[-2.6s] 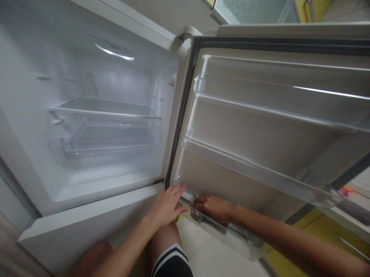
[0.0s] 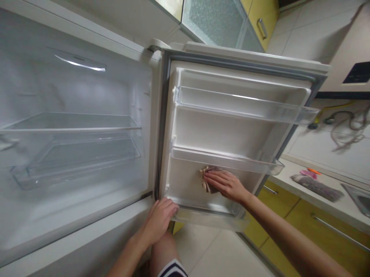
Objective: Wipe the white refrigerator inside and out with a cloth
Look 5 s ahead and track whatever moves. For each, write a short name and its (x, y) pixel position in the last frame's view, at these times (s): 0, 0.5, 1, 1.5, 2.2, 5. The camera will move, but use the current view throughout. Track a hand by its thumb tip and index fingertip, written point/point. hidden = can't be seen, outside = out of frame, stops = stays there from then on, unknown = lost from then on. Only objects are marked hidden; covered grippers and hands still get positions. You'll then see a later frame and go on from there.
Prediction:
brown patterned cloth: (212, 180) (170, 188) (177, 209) (180, 204) (198, 217) (196, 240)
left hand: (174, 209)/(179, 211) (160, 219)/(170, 202) (162, 215)/(161, 194) (165, 197)/(174, 194) (171, 198)/(177, 195) (199, 219)/(184, 220)
right hand: (217, 183)/(205, 178) (176, 193)/(165, 182) (177, 208)/(169, 199) (193, 214)/(184, 186) (169, 216)/(172, 207) (200, 217)/(186, 217)

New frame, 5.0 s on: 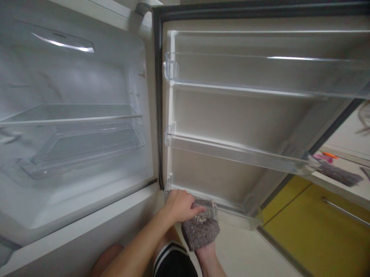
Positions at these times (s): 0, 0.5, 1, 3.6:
brown patterned cloth: (201, 227) (229, 225) (262, 222) (164, 210)
white refrigerator door with clear shelves: (243, 123) (235, 123) (245, 122) (239, 125)
left hand: (204, 208)/(190, 208) (237, 228)/(230, 220) (215, 220)/(210, 204) (198, 210)/(189, 207)

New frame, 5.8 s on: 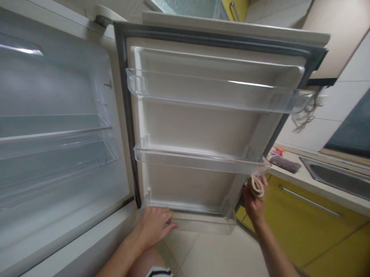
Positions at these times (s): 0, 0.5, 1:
brown patterned cloth: (256, 186) (258, 185) (312, 28)
white refrigerator door with clear shelves: (205, 135) (205, 141) (215, 145)
left hand: (174, 224)/(168, 224) (177, 224)/(172, 223) (182, 226)/(176, 220)
right hand: (243, 186)/(250, 174) (261, 172)/(259, 165) (293, 3)/(295, 44)

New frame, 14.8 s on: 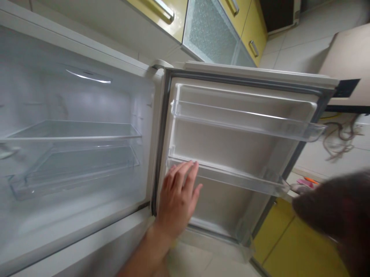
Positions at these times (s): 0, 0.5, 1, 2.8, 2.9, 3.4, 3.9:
brown patterned cloth: (223, 178) (193, 157) (216, 165) (248, 191) (257, 193) (171, 153) (154, 142)
left hand: (196, 185)/(199, 166) (182, 170)/(178, 156) (180, 240)/(176, 231) (179, 237)/(174, 233) (179, 236)/(174, 233) (181, 232)/(177, 228) (188, 169)/(191, 158)

